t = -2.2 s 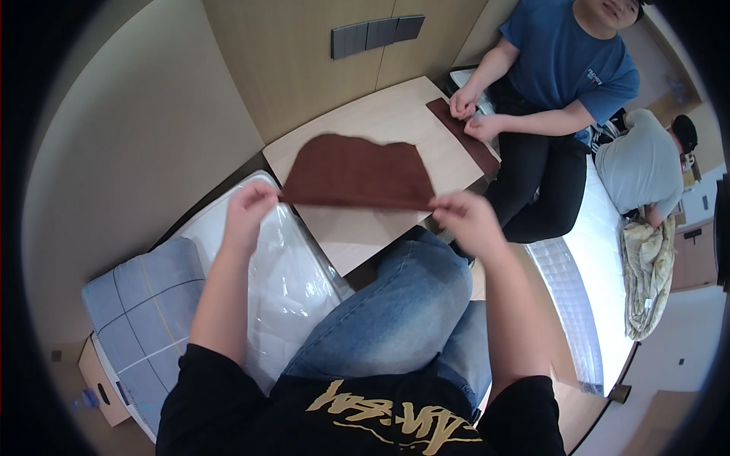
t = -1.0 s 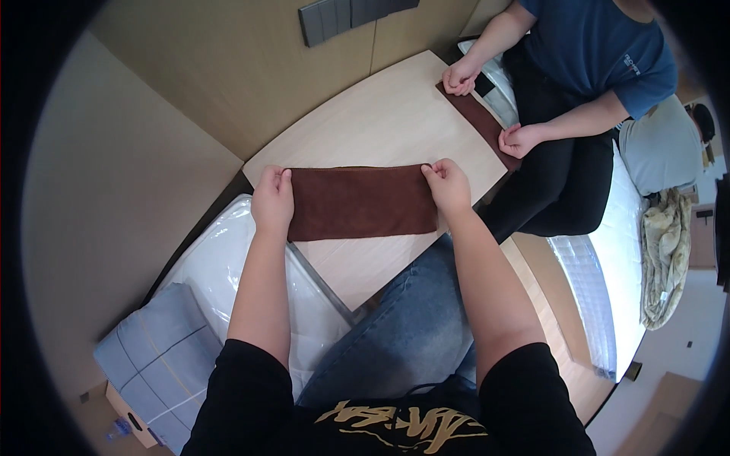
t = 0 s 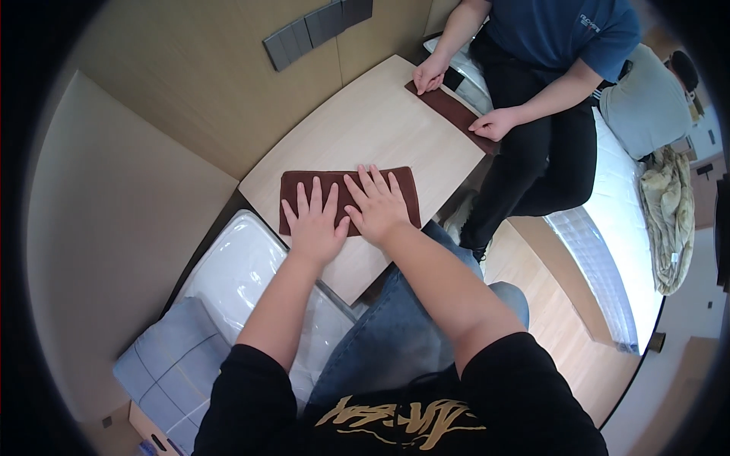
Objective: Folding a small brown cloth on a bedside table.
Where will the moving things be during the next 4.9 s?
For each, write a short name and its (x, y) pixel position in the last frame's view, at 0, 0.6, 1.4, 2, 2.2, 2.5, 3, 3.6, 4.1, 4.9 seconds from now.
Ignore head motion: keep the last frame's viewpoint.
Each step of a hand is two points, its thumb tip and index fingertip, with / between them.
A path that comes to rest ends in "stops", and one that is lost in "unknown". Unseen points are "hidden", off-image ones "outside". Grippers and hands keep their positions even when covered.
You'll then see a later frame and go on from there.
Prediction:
small brown cloth: (348, 202) (343, 201) (349, 207) (347, 228) (347, 232) (348, 249) (345, 238) (339, 237) (337, 232) (335, 230)
left hand: (343, 218)/(330, 185) (378, 261)/(381, 229) (397, 252)/(396, 250) (377, 280)/(375, 276) (362, 286)/(360, 282) (343, 295)/(345, 290) (308, 239)/(313, 240) (302, 228)/(304, 235) (352, 241)/(334, 212) (360, 243)/(330, 208)
right hand: (349, 208)/(350, 177) (414, 224)/(413, 201) (414, 251)/(406, 223) (412, 243)/(406, 236) (407, 245)/(405, 238) (400, 269)/(398, 262) (361, 207)/(361, 205) (348, 198)/(358, 196) (345, 197)/(357, 198) (374, 175)/(365, 185)

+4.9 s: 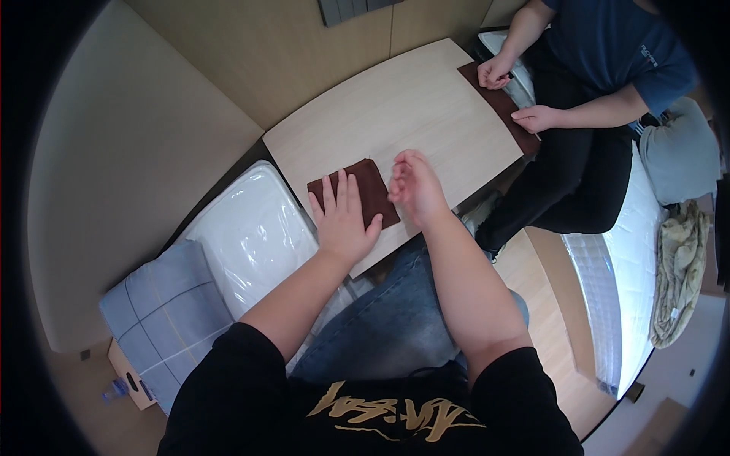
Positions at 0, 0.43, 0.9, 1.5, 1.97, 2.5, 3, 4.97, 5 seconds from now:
right hand: (404, 151)/(393, 160) (369, 165)/(362, 186) (358, 166)/(357, 187) (410, 146)/(390, 172) (368, 167)/(370, 195) (406, 148)/(392, 179) (364, 176)/(369, 195) (476, 162)/(421, 164) (479, 173)/(425, 171)

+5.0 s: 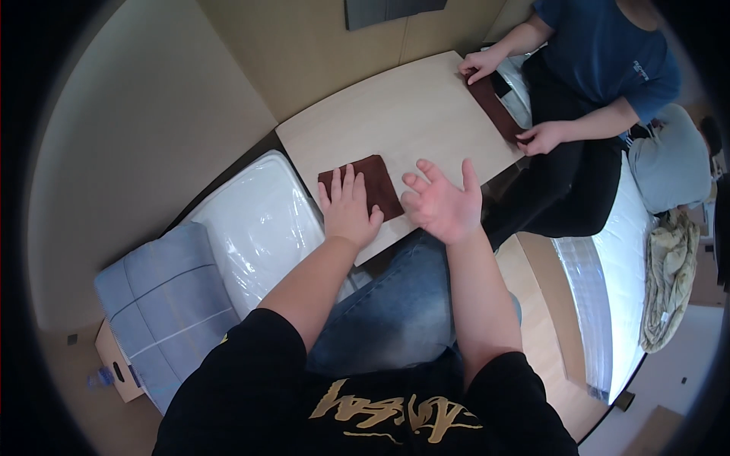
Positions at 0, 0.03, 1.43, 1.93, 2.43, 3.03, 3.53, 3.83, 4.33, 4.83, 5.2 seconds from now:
small brown cloth: (359, 194) (358, 194) hidden (361, 186) (360, 187) (359, 188) (359, 190) (352, 208) (374, 197) (422, 141) (400, 125)
right hand: (476, 160)/(428, 159) (479, 170)/(431, 165) (482, 265)/(482, 244) (462, 277)/(429, 278) (456, 279)/(426, 282) (473, 278)/(445, 277) (529, 340)/(531, 328) (493, 351)/(508, 336) (497, 348)/(510, 333) (496, 342)/(511, 327) (497, 339)/(513, 326)

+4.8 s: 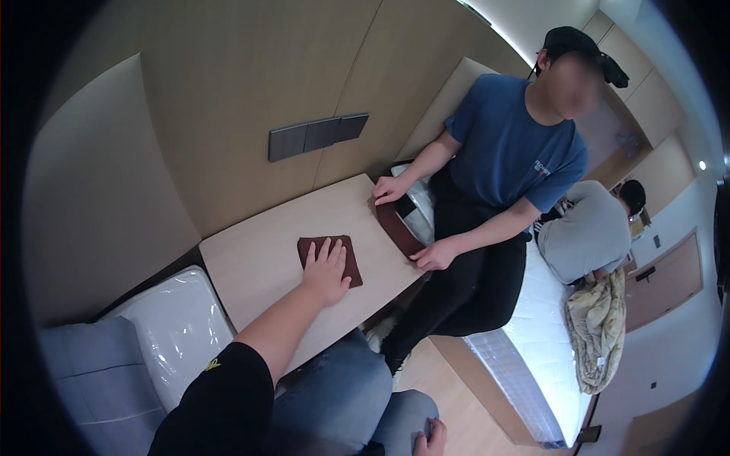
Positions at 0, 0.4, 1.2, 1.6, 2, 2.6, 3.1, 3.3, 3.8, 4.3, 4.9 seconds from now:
small brown cloth: (330, 263) (310, 248) (247, 295) (272, 345) (291, 329) (338, 299) (246, 239) (229, 238) (238, 296) (283, 340) (340, 279)
left hand: (346, 280)/(340, 248) (325, 263)/(320, 231) (266, 312)/(253, 278) (295, 366)/(278, 330) (307, 349)/(305, 320) (358, 321)/(350, 284) (268, 251)/(248, 221) (255, 249)/(235, 221) (263, 316)/(240, 281) (311, 366)/(301, 329) (359, 297)/(358, 264)

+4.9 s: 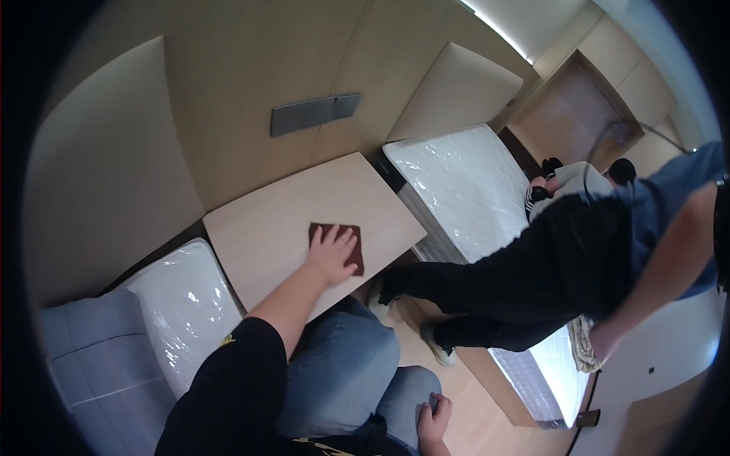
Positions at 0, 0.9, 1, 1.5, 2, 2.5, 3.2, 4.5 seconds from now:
small brown cloth: (335, 250) (280, 232) (281, 256) (284, 310) (244, 270) (230, 230) (277, 256) (302, 294)
left hand: (354, 267)/(353, 236) (298, 249)/(293, 219) (297, 275)/(293, 243) (306, 330)/(300, 297) (262, 279)/(247, 250) (244, 236)/(235, 211) (292, 266)/(283, 238) (317, 319)/(321, 284)
right hand: (427, 406)/(435, 398) (427, 405)/(434, 396) (427, 404)/(435, 396) (429, 404)/(436, 396) (433, 407)/(440, 399) (433, 402)/(438, 393) (433, 400)/(438, 395) (415, 388)/(409, 373)

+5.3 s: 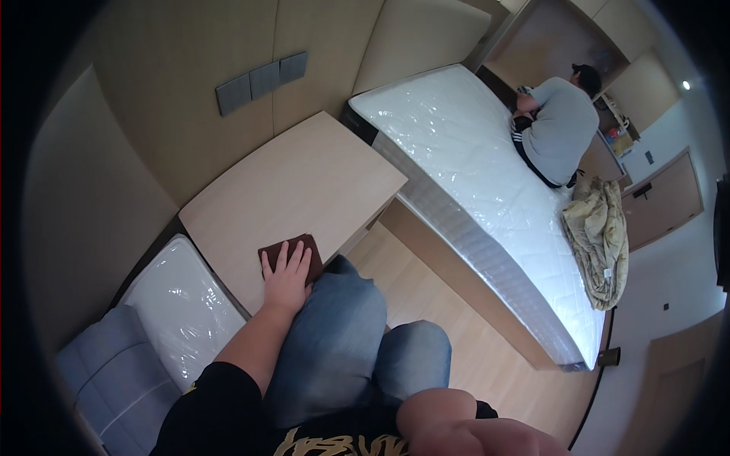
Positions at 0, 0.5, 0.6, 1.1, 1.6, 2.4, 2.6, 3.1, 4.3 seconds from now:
small brown cloth: (290, 262) (292, 261) (292, 260) (295, 259) (290, 261) (295, 259) (295, 260) (295, 261) (209, 208)
right hand: outside outside outside outside outside (216, 451)/outside (222, 379)/(210, 362) (362, 356)/(359, 331) (432, 382)/(440, 363)

